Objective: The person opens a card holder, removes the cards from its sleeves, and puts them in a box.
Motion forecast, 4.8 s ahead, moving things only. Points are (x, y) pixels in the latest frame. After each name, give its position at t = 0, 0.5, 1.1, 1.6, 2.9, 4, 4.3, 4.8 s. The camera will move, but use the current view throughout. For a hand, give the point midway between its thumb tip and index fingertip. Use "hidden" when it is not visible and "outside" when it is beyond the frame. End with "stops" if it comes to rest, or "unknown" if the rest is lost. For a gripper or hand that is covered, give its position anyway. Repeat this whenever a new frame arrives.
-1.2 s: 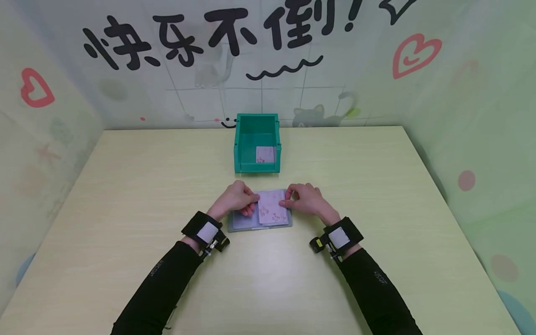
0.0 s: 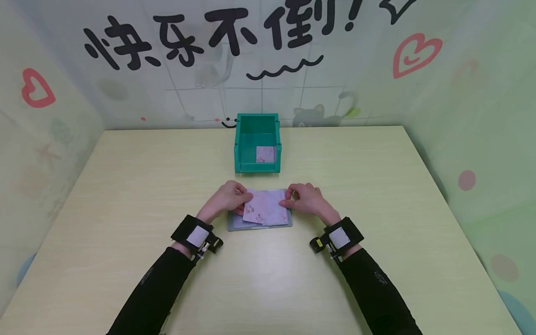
pink floral card: (256, 207) (248, 203) (245, 188) (255, 160) (265, 152) (266, 159) stops
left hand: (248, 196) (244, 191) (241, 178) (249, 154) (258, 148) (266, 164) (259, 187) (258, 187)

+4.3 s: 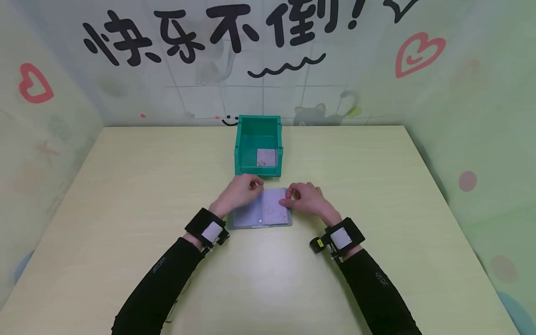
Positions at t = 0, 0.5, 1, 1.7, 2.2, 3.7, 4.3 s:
left hand: (260, 186) (259, 186) (255, 186) (250, 191) (259, 197) (260, 201) (257, 201)

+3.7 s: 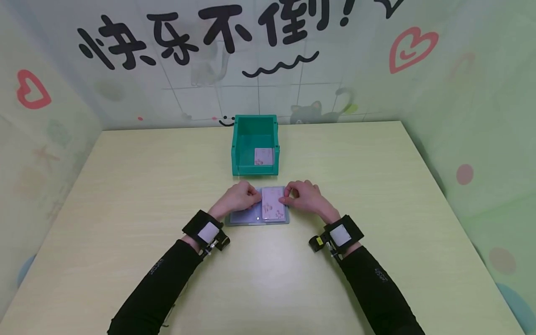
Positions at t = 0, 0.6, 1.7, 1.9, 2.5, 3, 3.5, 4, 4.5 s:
pink floral card: (273, 204) (273, 204) (268, 204) (267, 204) (260, 204) (246, 201) (247, 178) (257, 156) (263, 151)
left hand: (257, 200) (255, 200) (256, 199) (255, 200) (250, 200) (241, 191) (241, 168) (249, 149) (253, 144)

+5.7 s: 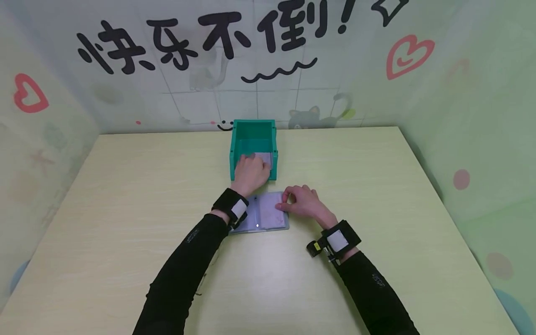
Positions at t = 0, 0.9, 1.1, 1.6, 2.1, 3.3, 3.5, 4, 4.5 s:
left hand: (261, 169) (260, 195) (259, 196) (256, 193) (246, 197) (256, 202) (255, 202) (255, 206) (257, 208)

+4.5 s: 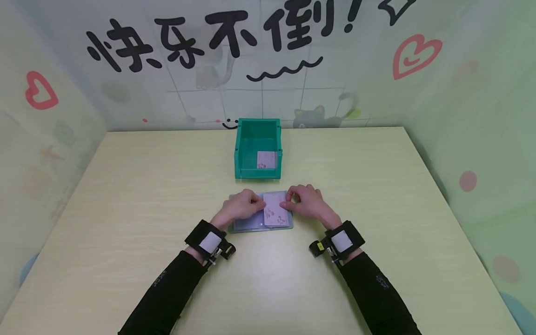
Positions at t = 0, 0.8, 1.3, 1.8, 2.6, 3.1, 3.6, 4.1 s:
pink floral card: (275, 208) (271, 209) (264, 208) (250, 201) (261, 156) (266, 155) stops
left hand: (261, 206) (259, 207) (254, 204) (244, 193) (252, 153) (258, 151) (262, 167) (266, 169)

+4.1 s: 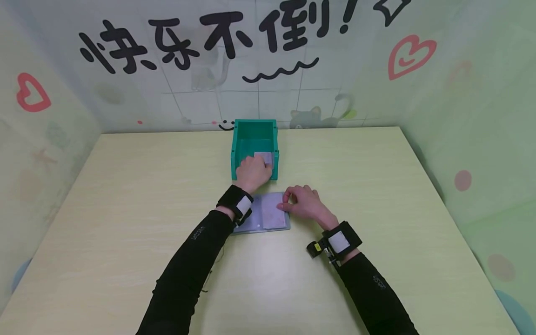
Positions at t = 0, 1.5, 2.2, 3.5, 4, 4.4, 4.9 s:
left hand: (263, 170) (261, 195) (259, 188) (257, 200) (257, 200) (257, 204) (257, 205)

